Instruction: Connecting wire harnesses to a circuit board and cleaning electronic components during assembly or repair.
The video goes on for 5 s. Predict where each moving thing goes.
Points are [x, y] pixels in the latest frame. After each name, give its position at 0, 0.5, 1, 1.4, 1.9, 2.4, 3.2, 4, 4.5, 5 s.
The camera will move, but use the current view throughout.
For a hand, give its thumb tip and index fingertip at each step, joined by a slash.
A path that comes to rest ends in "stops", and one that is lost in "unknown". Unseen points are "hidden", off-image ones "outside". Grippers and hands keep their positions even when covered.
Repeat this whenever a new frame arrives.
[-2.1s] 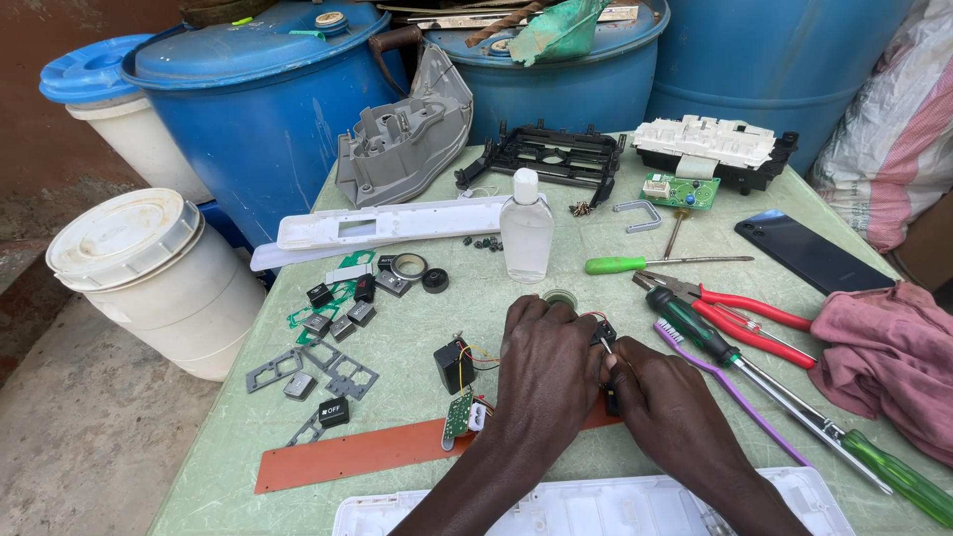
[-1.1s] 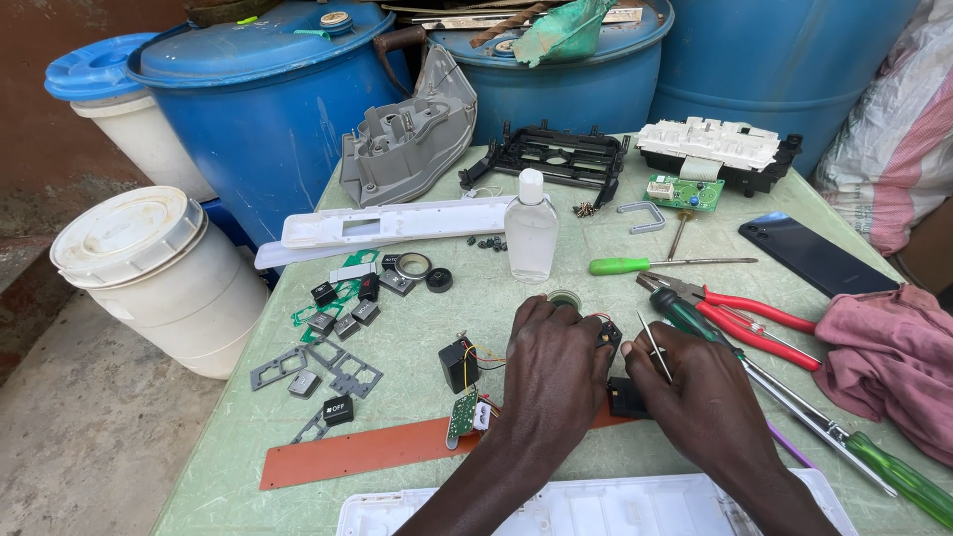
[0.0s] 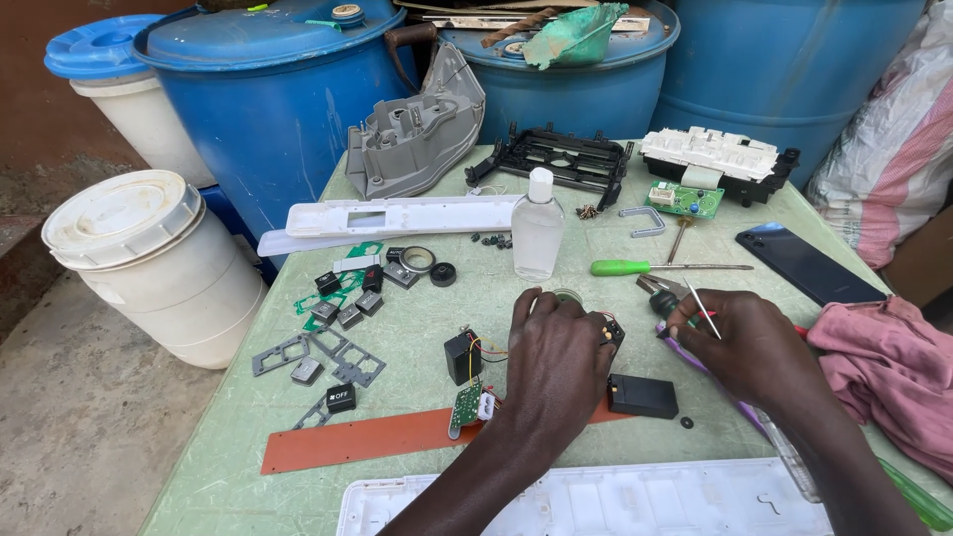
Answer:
clear plastic bottle with white cap: [538, 231] [538, 231] [538, 231] [538, 231] [538, 231] [538, 231] [738, 365] [703, 358] [705, 356] [698, 361]
thin screwdriver with clear handle: [750, 396] [691, 349] [705, 397] stops
left hand: [610, 348]/[598, 339] [610, 350]/[603, 329] [604, 350]/[605, 328] [601, 348]/[606, 325] [604, 350]/[604, 327] [615, 346]/[610, 334] [564, 350]/[582, 349] [593, 353]/[601, 327] stops
right hand: [674, 327]/[672, 337] [672, 347]/[664, 338] [658, 340]/[625, 327] [643, 350]/[606, 339] [642, 350]/[605, 340] [596, 254]/[600, 197] [692, 343]/[668, 258] [663, 359]/[635, 320] [669, 355]/[636, 314] [670, 350]/[647, 303]

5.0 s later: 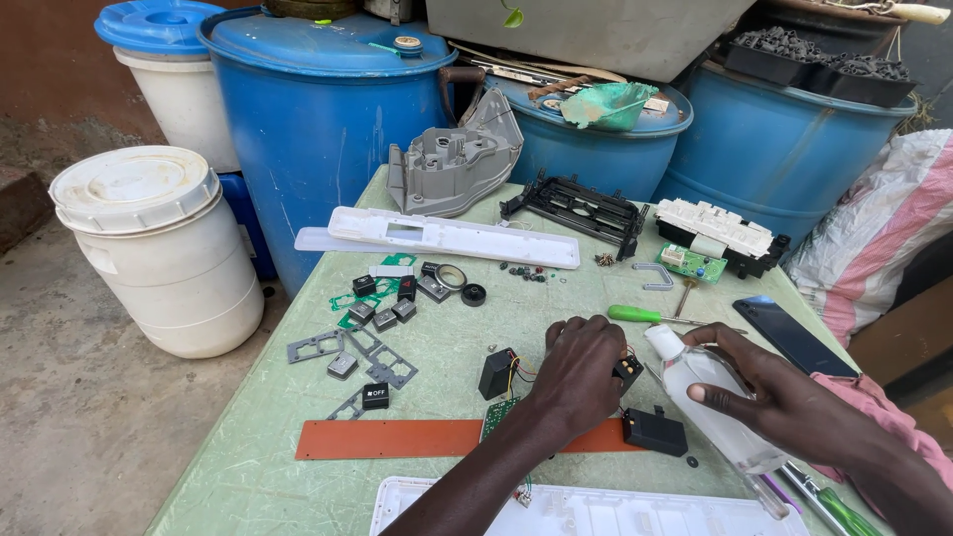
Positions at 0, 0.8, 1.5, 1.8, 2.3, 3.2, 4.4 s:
clear plastic bottle with white cap: [716, 399] [658, 297] stops
purple toothbrush: [737, 434] [737, 434] [730, 404] [773, 392] [698, 405] [676, 398] [677, 398]
right hand: [694, 386]/[672, 344] [644, 297]/[660, 256] [742, 429]/[753, 448] [772, 436]/[776, 451] [690, 452]/[687, 419] [673, 448]/[666, 427] [676, 448]/[673, 418]

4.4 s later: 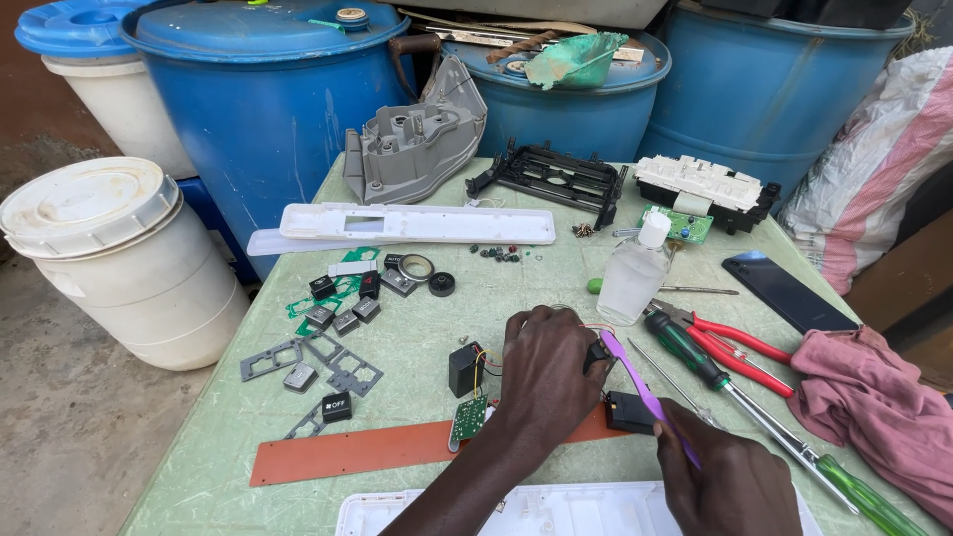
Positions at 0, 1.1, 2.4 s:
purple toothbrush: [651, 399] [663, 415] [649, 403]

